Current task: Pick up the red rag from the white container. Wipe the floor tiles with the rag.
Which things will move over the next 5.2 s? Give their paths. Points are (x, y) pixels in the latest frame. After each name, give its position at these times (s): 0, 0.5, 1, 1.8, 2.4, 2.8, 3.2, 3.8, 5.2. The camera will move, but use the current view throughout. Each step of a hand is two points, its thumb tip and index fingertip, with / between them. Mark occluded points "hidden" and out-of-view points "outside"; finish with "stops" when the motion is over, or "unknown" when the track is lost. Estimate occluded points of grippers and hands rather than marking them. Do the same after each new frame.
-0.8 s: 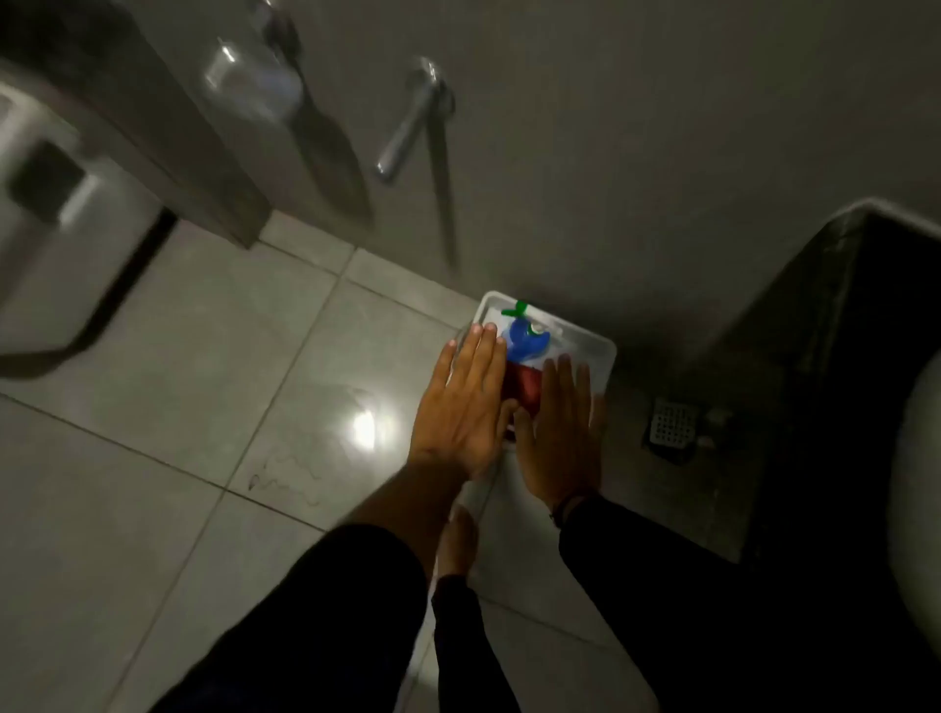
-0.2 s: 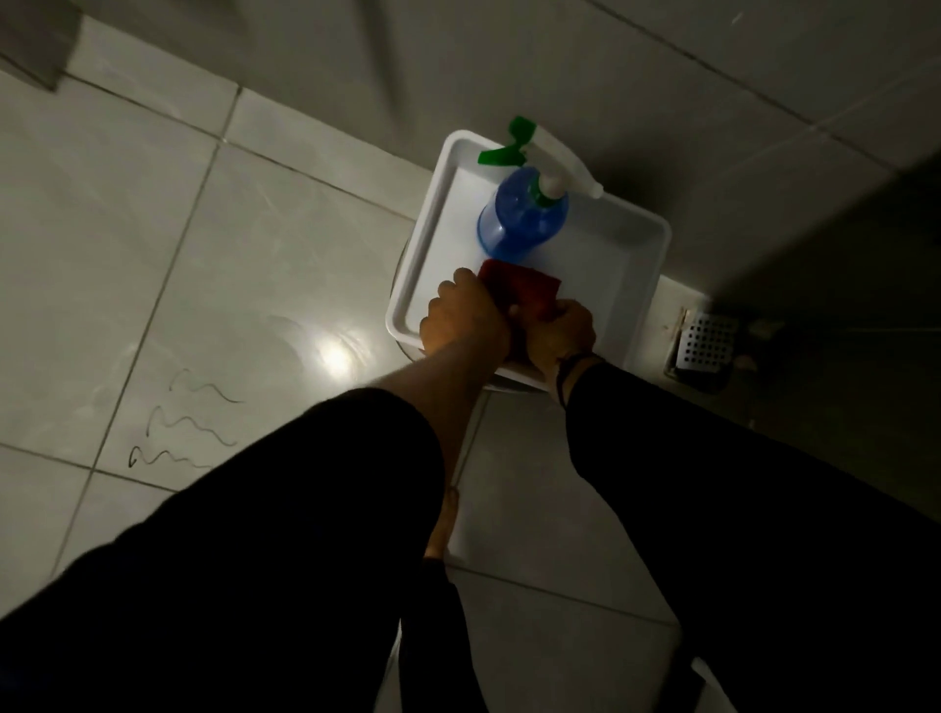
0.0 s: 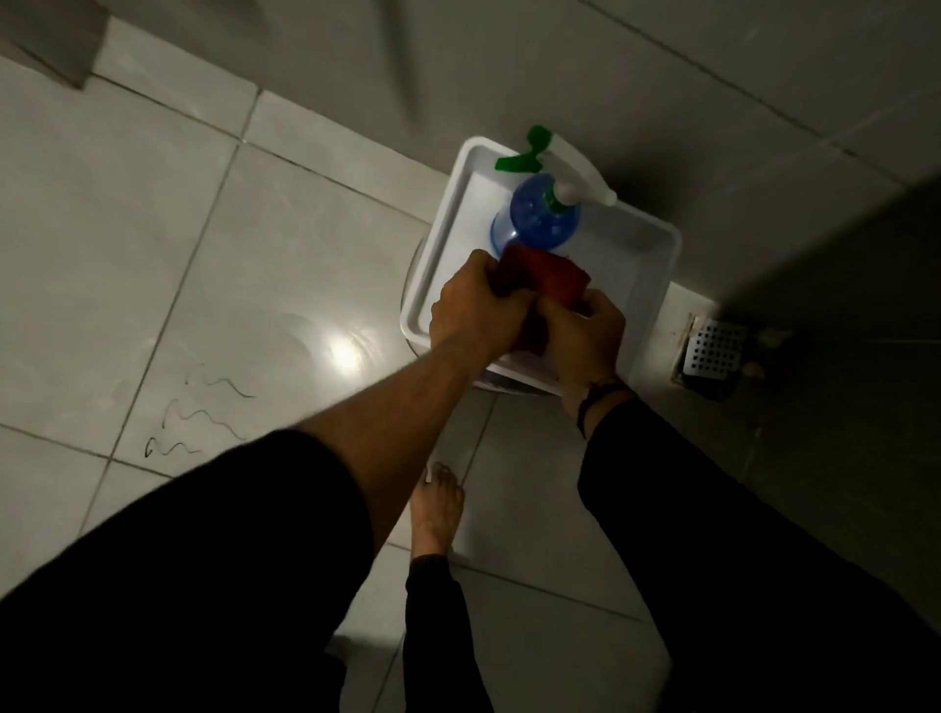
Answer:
red rag: (538, 287) (325, 442) (195, 382) (186, 420) (241, 463) (215, 381) (168, 355) (185, 453) (210, 423)
left hand: (527, 281)/(504, 276) (274, 454)/(277, 434) (157, 520)/(118, 527) (168, 525)/(119, 524) stops
right hand: (530, 308)/(544, 299) (289, 436)/(270, 438) (195, 409)/(182, 366) (192, 453)/(157, 417) (243, 492)/(209, 466) (224, 417)/(202, 369) (181, 394)/(158, 344) (192, 488)/(158, 454) (211, 454)/(191, 420)

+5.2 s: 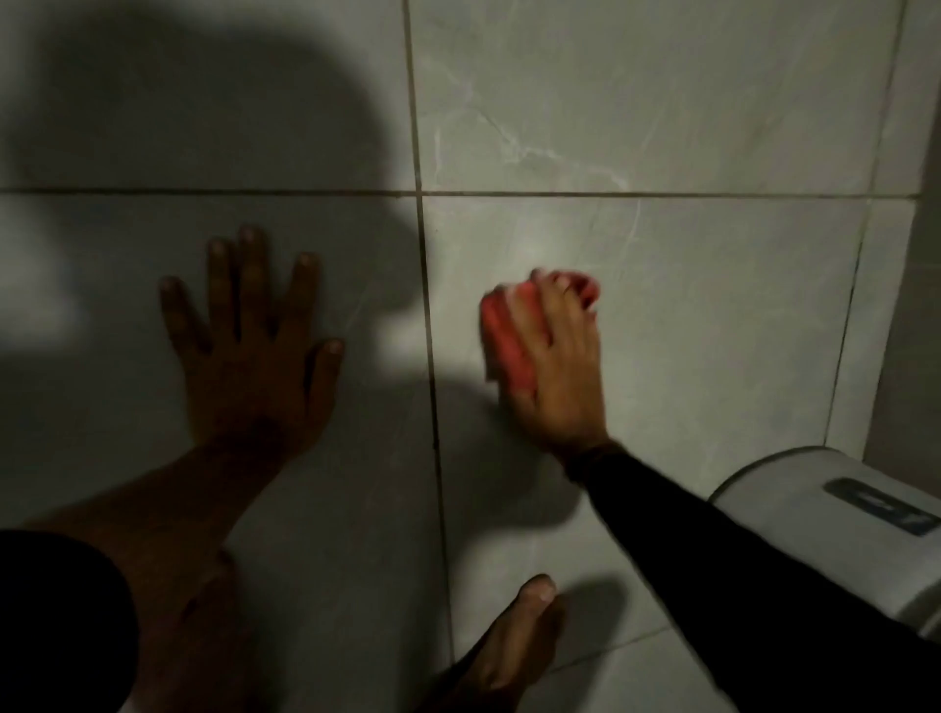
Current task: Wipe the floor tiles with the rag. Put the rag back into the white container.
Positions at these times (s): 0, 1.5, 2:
red rag: (529, 323) outside outside
left hand: (327, 340)/(292, 255) outside outside
right hand: (495, 356)/(521, 292) outside outside

